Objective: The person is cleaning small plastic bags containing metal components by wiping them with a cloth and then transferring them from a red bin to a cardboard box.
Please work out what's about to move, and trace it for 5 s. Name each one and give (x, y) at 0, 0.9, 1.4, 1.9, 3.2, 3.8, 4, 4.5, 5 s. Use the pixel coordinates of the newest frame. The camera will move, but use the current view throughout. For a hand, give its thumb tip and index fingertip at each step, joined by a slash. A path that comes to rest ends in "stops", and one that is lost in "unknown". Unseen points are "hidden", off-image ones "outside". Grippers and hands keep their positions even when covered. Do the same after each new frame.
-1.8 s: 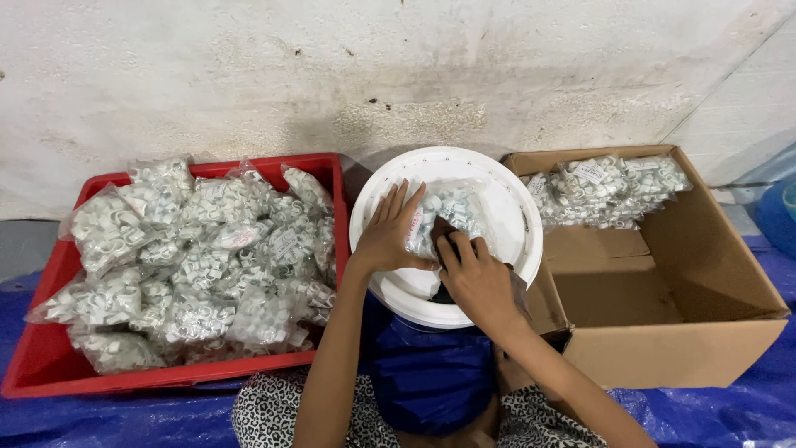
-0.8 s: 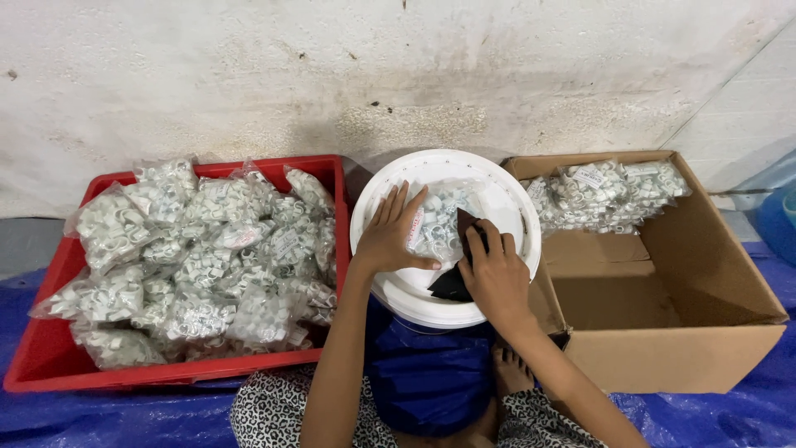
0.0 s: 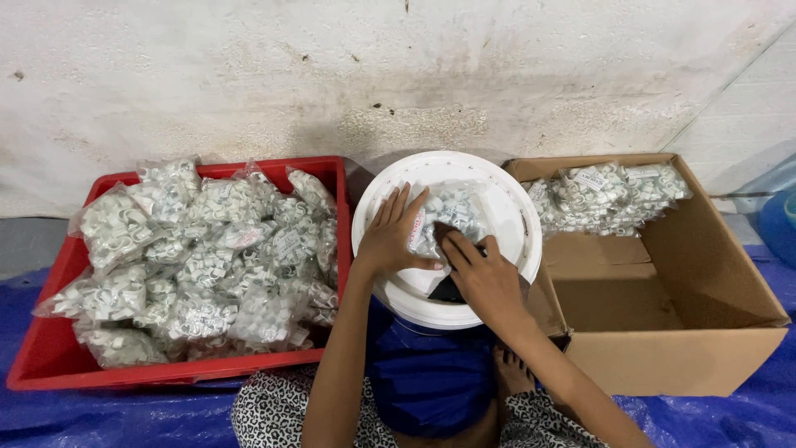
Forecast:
right hand: (457, 266)/(443, 240) (463, 260)/(460, 235) (469, 264)/(468, 234) (458, 275)/(443, 251) (470, 264)/(466, 237) (463, 266)/(458, 241) (454, 275)/(441, 255) (474, 263)/(472, 234) (476, 264)/(476, 235)

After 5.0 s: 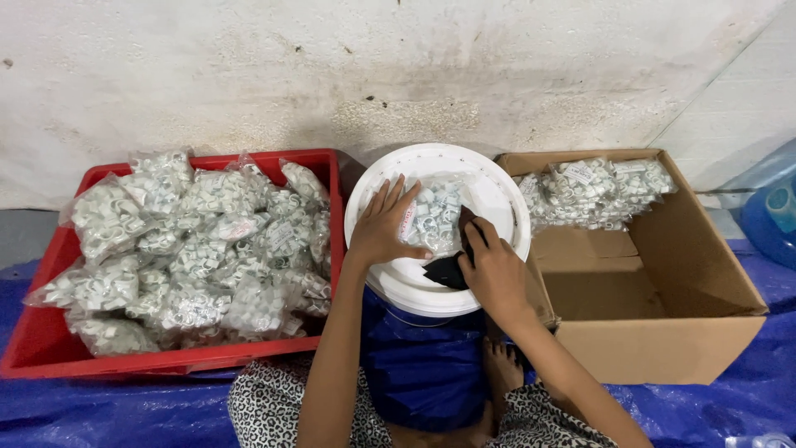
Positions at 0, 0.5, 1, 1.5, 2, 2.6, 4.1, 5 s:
black cloth: (459, 253) (451, 253) (454, 253) (448, 255) (440, 258) (450, 253) (472, 245) (460, 251)
right hand: (468, 254)/(467, 225) (462, 259)/(453, 233) (465, 254)/(460, 227) (459, 262)/(449, 235) (448, 266)/(438, 240) (461, 260)/(457, 231) (478, 247)/(479, 216) (467, 260)/(458, 234)

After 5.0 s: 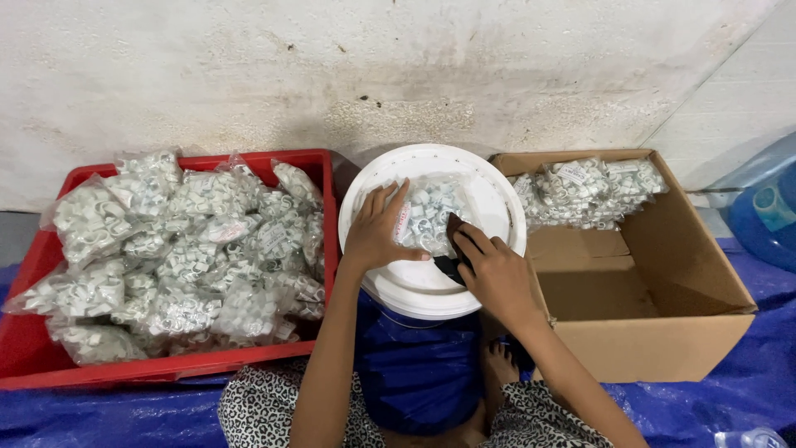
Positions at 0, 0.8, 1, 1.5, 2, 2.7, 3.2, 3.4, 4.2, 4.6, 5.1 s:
black cloth: (458, 254) (439, 258) (433, 262) (432, 260) (440, 252) (447, 253) (447, 253) (449, 252) (452, 248) (436, 256) (465, 250)
right hand: (465, 262)/(456, 237) (448, 269)/(433, 243) (441, 272)/(424, 249) (442, 269)/(426, 245) (448, 261)/(439, 233) (455, 262)/(444, 234) (454, 260)/(445, 234) (457, 259)/(450, 231) (458, 258)/(453, 229) (445, 267)/(432, 242) (472, 249)/(475, 219)

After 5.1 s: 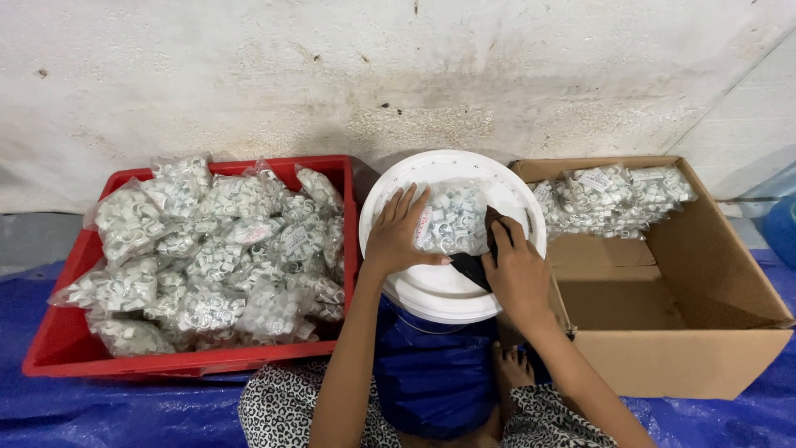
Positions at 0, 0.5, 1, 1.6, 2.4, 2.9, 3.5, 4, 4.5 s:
black cloth: (485, 255) (479, 257) (476, 257) (462, 262) (442, 265) (475, 261) (502, 251) (510, 250) (507, 231)
right hand: (492, 254)/(496, 225) (485, 265)/(480, 237) (482, 268)/(477, 241) (470, 276)/(460, 250) (449, 278)/(435, 253) (485, 270)/(474, 240) (503, 239)/(487, 212) (513, 242)/(490, 221) (498, 218)/(481, 199)

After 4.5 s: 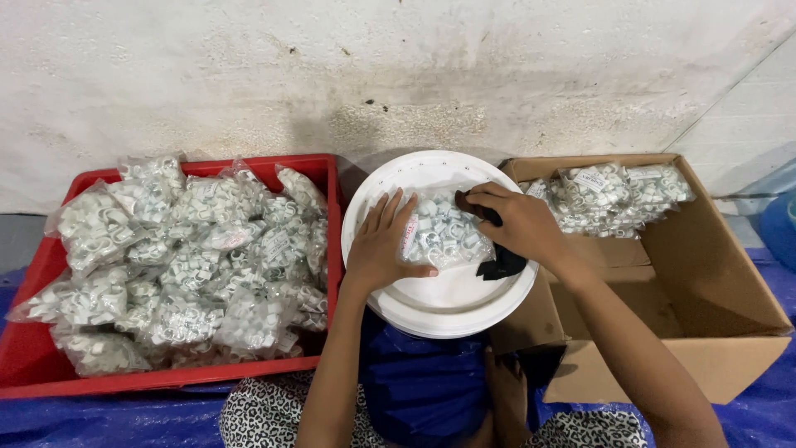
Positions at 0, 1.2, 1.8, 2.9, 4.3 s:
black cloth: (496, 239) (499, 269) (475, 277) (452, 277) (452, 267)
right hand: (487, 225)/(468, 205) (508, 285)/(489, 258) (484, 289)/(466, 260) (453, 277)/(432, 251) (458, 255)/(439, 231)

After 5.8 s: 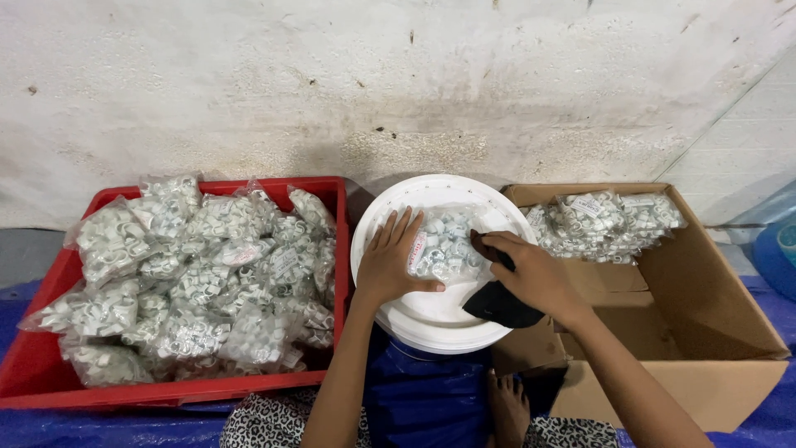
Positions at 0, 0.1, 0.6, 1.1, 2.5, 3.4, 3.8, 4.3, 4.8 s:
black cloth: (500, 285) (510, 281) (498, 288) (464, 272) (447, 272) (435, 279) (454, 276) (481, 266) (482, 266)
left hand: (447, 295)/(421, 215) (446, 293)/(421, 214) (447, 295)/(421, 215) (447, 295)/(422, 214) (438, 295)/(418, 212) (428, 295)/(418, 212) (435, 297)/(421, 214) (439, 289)/(421, 216) (439, 289)/(411, 213)
right hand: (498, 266)/(484, 243) (504, 260)/(494, 238) (494, 274)/(478, 253) (467, 277)/(454, 254) (454, 291)/(438, 268) (444, 299)/(429, 277) (467, 296)/(452, 273) (491, 290)/(481, 263) (493, 290)/(480, 263)

